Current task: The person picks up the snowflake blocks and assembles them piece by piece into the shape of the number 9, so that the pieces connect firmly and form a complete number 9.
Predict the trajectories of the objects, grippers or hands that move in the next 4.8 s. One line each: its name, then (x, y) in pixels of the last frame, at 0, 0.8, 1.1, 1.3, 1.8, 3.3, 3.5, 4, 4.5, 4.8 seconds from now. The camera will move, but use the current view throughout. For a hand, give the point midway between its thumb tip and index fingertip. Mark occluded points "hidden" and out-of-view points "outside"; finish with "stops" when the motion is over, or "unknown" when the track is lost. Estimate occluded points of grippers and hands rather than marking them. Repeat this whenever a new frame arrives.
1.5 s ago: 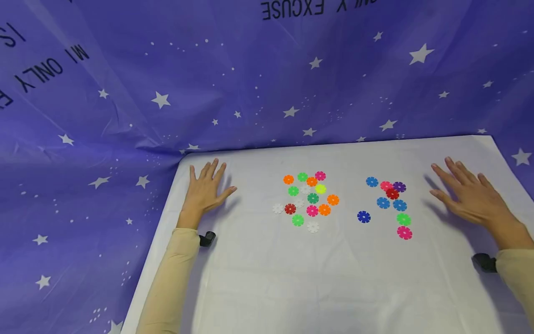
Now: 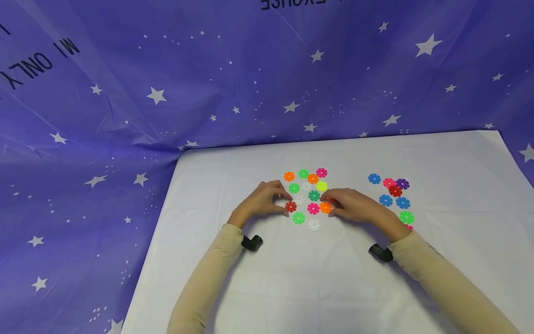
red snowflake block: (290, 207) (293, 196) (296, 187) (297, 187) (302, 187) (303, 190) (302, 189) (301, 187) (297, 183) (296, 181)
orange snowflake block: (326, 208) (326, 196) (315, 188) (313, 185) (314, 185) (312, 191) (311, 191) (311, 188) (308, 183) (307, 182)
orange snowflake block: (334, 197) (334, 197) (334, 197) (334, 197) (334, 197) (334, 197) (334, 197) (334, 197) (334, 198) (326, 186)
left hand: (289, 209) (290, 199) (293, 189) (295, 188) (299, 188) (303, 193) (302, 192) (303, 192) (302, 183) (300, 184)
right hand: (324, 210) (324, 200) (314, 190) (311, 187) (313, 186) (311, 190) (322, 186) (335, 197) (336, 199) (329, 192)

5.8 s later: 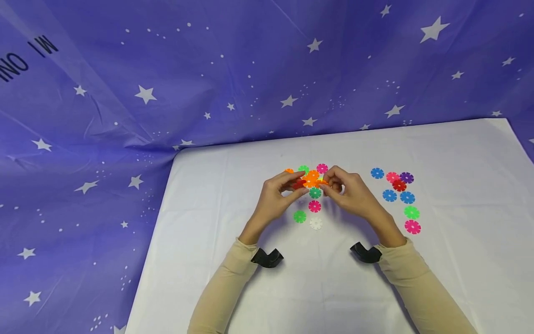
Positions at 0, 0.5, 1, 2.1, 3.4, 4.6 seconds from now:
red snowflake block: (298, 184) (295, 188) (295, 188) (287, 191) hidden hidden
orange snowflake block: (310, 182) (306, 186) (305, 185) (297, 186) (293, 187) (293, 191)
orange snowflake block: (322, 183) (317, 186) (315, 188) (308, 186) stops
pink snowflake block: (315, 206) (315, 206) (315, 206) (317, 210) (317, 188) (315, 190)
right hand: (323, 188) (321, 191) (319, 193) (317, 211) (317, 186) (313, 185)

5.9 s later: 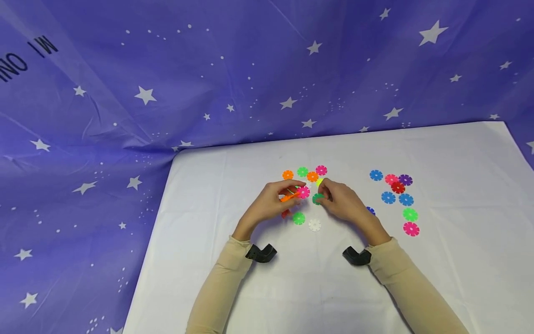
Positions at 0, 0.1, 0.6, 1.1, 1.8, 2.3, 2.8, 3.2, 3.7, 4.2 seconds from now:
dark green snowflake block: (318, 199) (317, 197) (316, 188) (313, 188) stops
right hand: (317, 199) (317, 197) (315, 187) (312, 190) (312, 193) (312, 194) (313, 195) (313, 190) stops

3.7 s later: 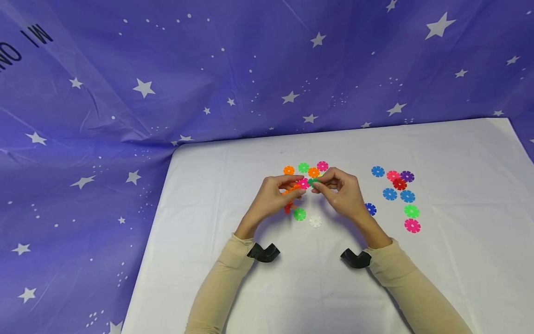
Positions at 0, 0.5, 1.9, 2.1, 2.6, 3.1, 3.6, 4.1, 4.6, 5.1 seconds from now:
orange snowflake block: (289, 203) (287, 195) hidden hidden hidden hidden (282, 209) (285, 211) (281, 208) (281, 213)
orange snowflake block: (293, 187) (294, 189) (285, 191) (286, 190) (285, 190) (286, 191) (284, 194) (283, 198) (281, 201) (280, 203)
pink snowflake block: (303, 184) (303, 185) (295, 186) (294, 186) (293, 186) (295, 187) (289, 185) (290, 188) (280, 187) (278, 189)
dark green snowflake block: (313, 182) (313, 183) (305, 183) (304, 183) (303, 183) (305, 184) (303, 185) (302, 187) (291, 182) (288, 185)
white snowflake block: (315, 221) (315, 221) (322, 189) (321, 184) (316, 183) (316, 183) (314, 185) (311, 186) (299, 179) (295, 181)
left hand: (304, 186) (306, 186) (300, 188) (300, 187) (299, 188) (300, 188) (299, 189) (300, 190) (292, 180) (291, 182)
right hand: (315, 185) (314, 186) (318, 193) (318, 186) (315, 185) (315, 184) (311, 187) (310, 186) (305, 202) (300, 215)

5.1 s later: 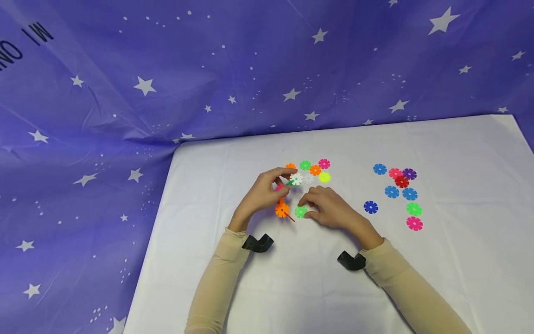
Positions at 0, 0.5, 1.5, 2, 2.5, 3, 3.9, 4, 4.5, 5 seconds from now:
white snowflake block: (296, 179) (296, 178) (300, 183) (301, 184) (287, 174) (289, 180) (289, 182) (288, 180) (290, 182) (294, 183)
light green snowflake block: (300, 212) (315, 181) (312, 182) (313, 184) (297, 171) (300, 177) (300, 180) (298, 180) (302, 181) (304, 183)
yellow snowflake block: (325, 177) (325, 177) (325, 177) (325, 177) (325, 177) (324, 178) (320, 185) (319, 185) (314, 184) (316, 182)
left hand: (292, 180) (291, 181) (301, 186) (303, 186) (292, 173) (293, 180) (294, 184) (293, 183) (296, 184) (297, 185)
right hand: (301, 213) (316, 185) (314, 184) (314, 186) (318, 180) (322, 179) (322, 186) (320, 186) (315, 183) (316, 181)

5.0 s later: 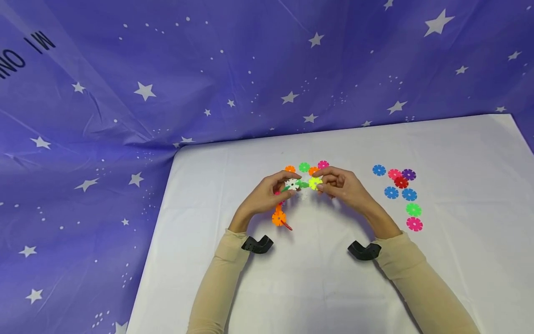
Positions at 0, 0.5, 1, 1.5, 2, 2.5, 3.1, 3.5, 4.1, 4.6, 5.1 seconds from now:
red snowflake block: (288, 226) (292, 225) (295, 225) (295, 227) (306, 224) (299, 218) (299, 222) (301, 224) (304, 220) (307, 216) (308, 215)
orange snowflake block: (279, 219) (282, 219) (285, 218) (285, 220) (297, 221) (290, 215) (291, 215) (293, 219) (294, 217) (297, 214) (298, 215)
orange snowflake block: (279, 209) (280, 209) (283, 211) (283, 211) (291, 214) (285, 208) (287, 208) (289, 211) stops
pink snowflake block: (278, 195) (280, 195) (281, 196) (282, 196) (286, 206) (282, 202) (284, 202) (287, 205) stops
light green snowflake block: (303, 185) (303, 183) (303, 184) (302, 184) (298, 185) (295, 183) (289, 183) (297, 183) stops
yellow snowflake block: (315, 184) (314, 184) (312, 184) (312, 183) (307, 181) (303, 179) (296, 182) (306, 180) (306, 178) (305, 174) (303, 175)
pink snowflake block: (323, 165) (323, 165) (323, 165) (323, 165) (323, 165) (323, 165) (322, 174) (318, 177) (316, 175) stops
right hand: (315, 183) (314, 183) (312, 183) (312, 181) (319, 176) (322, 170) (322, 174) (319, 175) (317, 174) (317, 175) (313, 178)

